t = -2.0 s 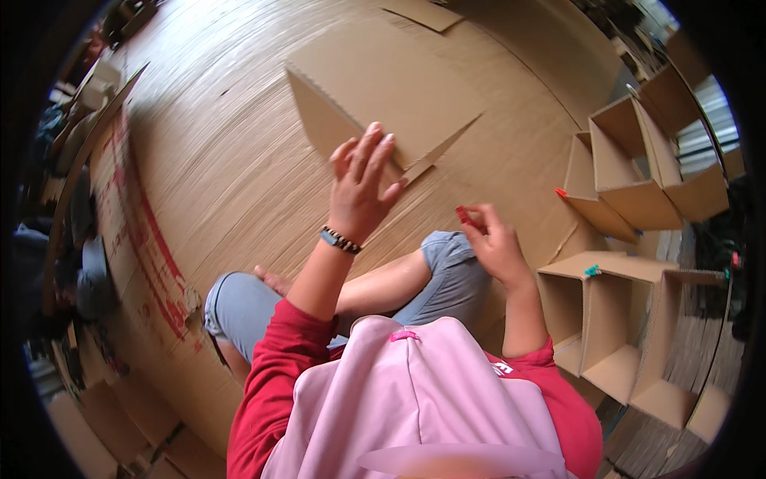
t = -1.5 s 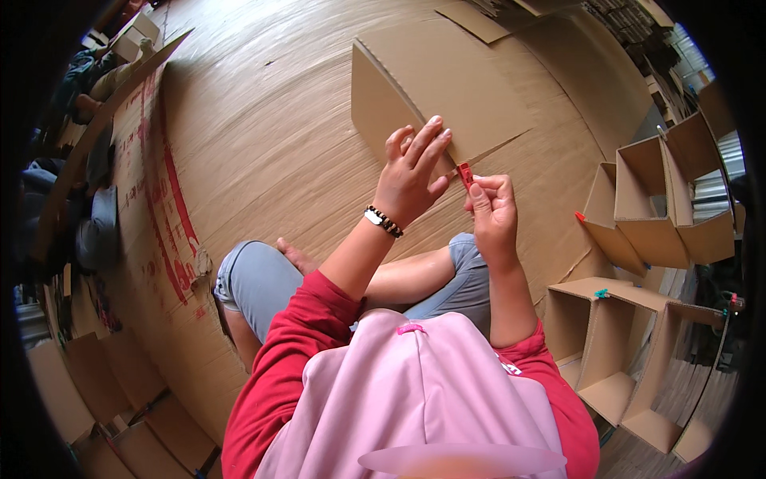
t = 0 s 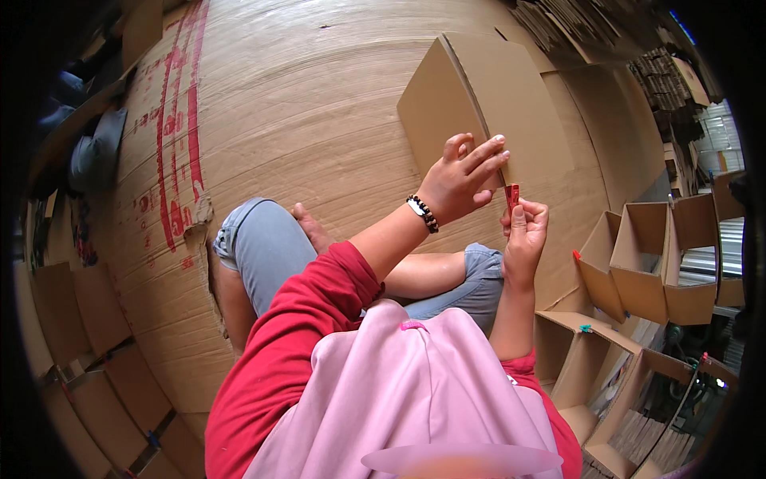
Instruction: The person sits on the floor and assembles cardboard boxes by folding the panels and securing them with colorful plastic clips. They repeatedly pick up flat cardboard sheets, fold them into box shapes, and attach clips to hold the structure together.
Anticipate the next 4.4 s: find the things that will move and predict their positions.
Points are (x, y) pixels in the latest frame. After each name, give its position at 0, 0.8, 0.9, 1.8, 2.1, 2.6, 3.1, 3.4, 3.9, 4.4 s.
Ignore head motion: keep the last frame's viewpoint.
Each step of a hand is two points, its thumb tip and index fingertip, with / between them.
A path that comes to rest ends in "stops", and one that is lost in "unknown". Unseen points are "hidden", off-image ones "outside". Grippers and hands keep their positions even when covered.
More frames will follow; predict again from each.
folded cardboard box: (485, 126) (469, 113) (456, 115) (496, 136) stops
red plastic clip: (512, 199) (457, 169) stops
left hand: (486, 190)/(506, 156) (439, 191)/(465, 156) (394, 193)/(411, 153) (335, 194)/(331, 165) (229, 234)/(222, 231) (172, 294)/(176, 261) (186, 248)/(201, 233) (167, 277)/(156, 283) (173, 325)/(157, 329) (182, 340)/(164, 339)
right hand: (518, 206)/(517, 203) (483, 217)/(476, 212) (440, 239)/(441, 235) (479, 314)/(497, 309) (483, 307)/(499, 305) (477, 298)/(488, 291) (497, 310)/(496, 307) (579, 256)/(568, 260) (206, 125)/(200, 117) (135, 240)/(126, 228)

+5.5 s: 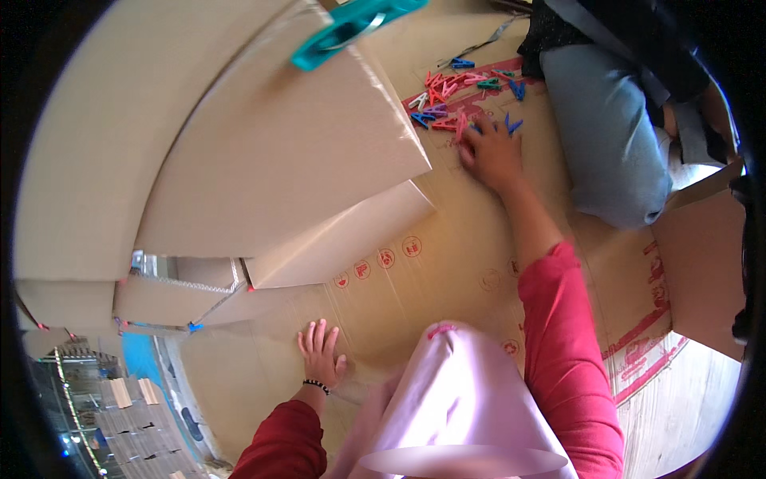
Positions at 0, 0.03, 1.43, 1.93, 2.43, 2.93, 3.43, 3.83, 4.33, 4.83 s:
bunch of colorful clips: (476, 125) (481, 132) (506, 303) (503, 432) outside outside outside outside outside outside
left hand: (343, 357)/(335, 330) (343, 356)/(336, 329) (350, 343)/(342, 317) (353, 338)/(346, 313) (381, 414)/(389, 387) (392, 415)/(403, 420) outside outside unknown
right hand: (462, 151)/(469, 130) (463, 159)/(469, 137) (513, 287)/(525, 275) (512, 416)/(529, 405) outside outside outside outside outside unknown

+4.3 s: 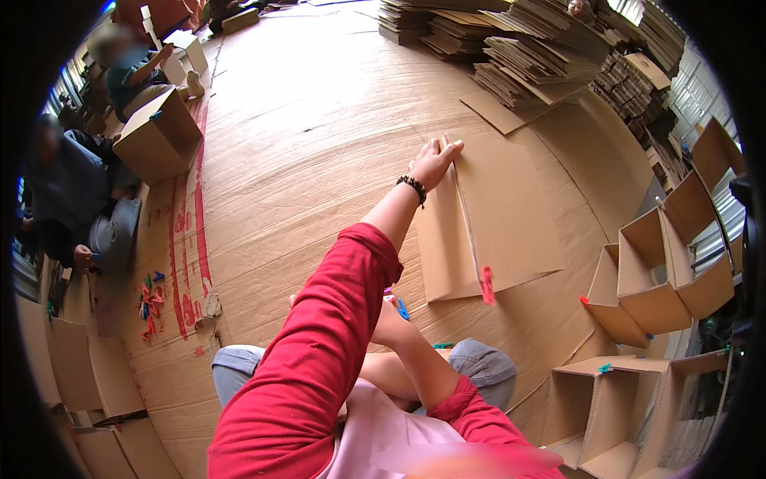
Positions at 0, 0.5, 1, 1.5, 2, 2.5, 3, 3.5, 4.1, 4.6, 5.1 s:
folded cardboard box: (488, 218) (451, 223) (438, 245) (430, 246) (431, 221) (615, 236) hidden outside (562, 464) (571, 435) (580, 422)
red plastic clip: (383, 299) (375, 344) (372, 161) (383, 173) (345, 183) (345, 183) hidden hidden hidden hidden hidden
left hand: (463, 158)/(463, 142) (397, 191)/(375, 191) (416, 189)/(391, 183) (415, 192)/(392, 187) (371, 190)/(364, 194) (288, 211)/(334, 168) (266, 243)/(270, 244) (268, 241)/(272, 238) (278, 263)/(278, 262) (275, 275)/(274, 275) (271, 276)/(272, 277)
right hand: (341, 315)/(339, 301) (378, 377)/(364, 340) (370, 160)/(361, 152) (373, 170)/(369, 164) (479, 234)/(504, 177) (592, 402)/(595, 388) unknown

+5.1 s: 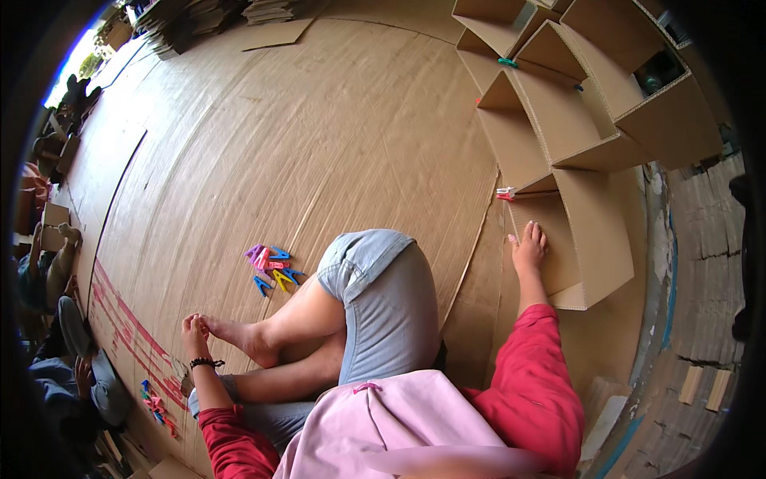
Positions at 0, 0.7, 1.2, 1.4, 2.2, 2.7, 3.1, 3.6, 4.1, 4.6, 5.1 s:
folded cardboard box: (571, 237) (554, 175) (532, 138) (524, 123) (507, 96) stops
left hand: (194, 314)/(197, 314) (196, 319)/(197, 319) (200, 318)/(200, 320) (200, 320)/(200, 321) (204, 332)/(203, 337) (228, 306)/(219, 310) (235, 306)/(227, 305) (240, 325)/(218, 310) (242, 321)/(229, 312) (247, 322)/(238, 313) (273, 295)/(271, 284)
right hand: (511, 237)/(532, 222) (493, 180)/(515, 171) (475, 144)/(498, 137) (469, 130)/(493, 125) (460, 98)/(480, 94) (425, 146)/(430, 128) (409, 142)/(420, 126) (274, 284)/(252, 259) (261, 281)/(267, 268) (245, 299)/(249, 287) (308, 318)/(308, 314)

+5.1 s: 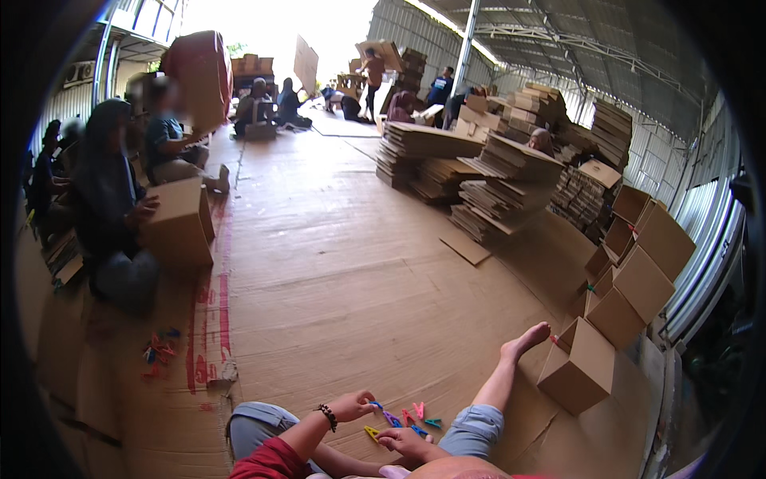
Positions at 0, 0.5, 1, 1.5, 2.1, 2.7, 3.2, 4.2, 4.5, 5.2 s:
purple plastic clip: (391, 419) (386, 418) (387, 416) (401, 416) (365, 392) (300, 280) (308, 319) (340, 423) (331, 420) (416, 361)
long creased cardboard sheet: hidden hidden hidden (296, 224) (296, 224) (296, 224) (295, 223) (318, 266) (331, 261) (310, 340)
left hand: (377, 407)/(372, 401) (379, 423)/(379, 421) (380, 420)/(379, 415) (332, 347)/(334, 348) (326, 335)/(331, 337) (285, 303)/(274, 295) (271, 298)/(264, 290) (281, 328)/(257, 332) (280, 312)/(274, 315) (176, 427)/(171, 409)
right hand: (380, 439)/(377, 437) (393, 413)/(385, 411) (389, 416)/(385, 409) (396, 419)/(400, 415) (354, 390)/(360, 385) (290, 279)/(291, 269) (282, 238)/(288, 229) (330, 418)/(325, 407) (324, 420)/(323, 409) (424, 344)/(412, 344)

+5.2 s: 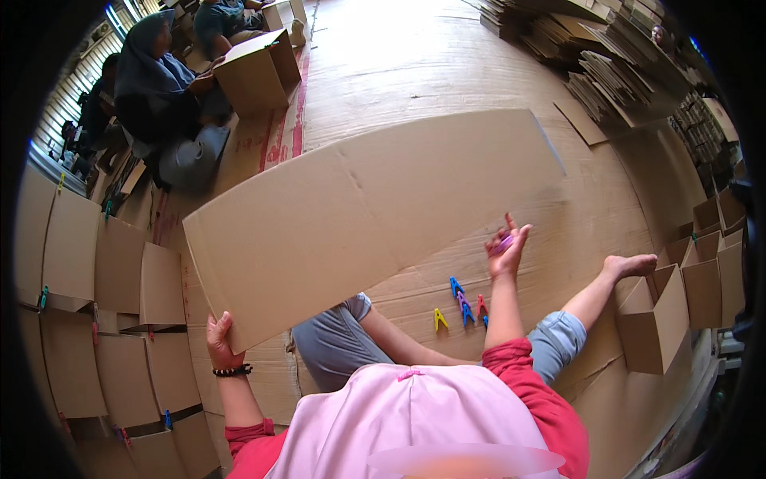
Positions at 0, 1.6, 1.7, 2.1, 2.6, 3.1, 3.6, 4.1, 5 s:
purple plastic clip: (506, 242) (518, 272) (520, 275) (519, 265) hidden hidden hidden hidden (411, 209)
long creased cardboard sheet: (377, 210) (360, 199) (371, 193) (406, 195) (427, 190) (458, 218) (481, 207) (434, 168) (322, 167)
left hand: (225, 313)/(223, 291) (344, 237)/(330, 213) (367, 233)/(358, 224) (372, 237)/(371, 244) (365, 234)/(363, 235) (370, 238)/(368, 232) (411, 228)/(394, 192) (431, 232)/(419, 187) (381, 239)/(354, 198)
right hand: (520, 224)/(507, 220) (539, 243)/(534, 249) (539, 245)/(533, 249) (499, 248)/(519, 231) (526, 242)/(533, 234) (593, 259)/(605, 253) (567, 212)/(572, 195) (486, 198)/(457, 166) (403, 184)/(346, 182)

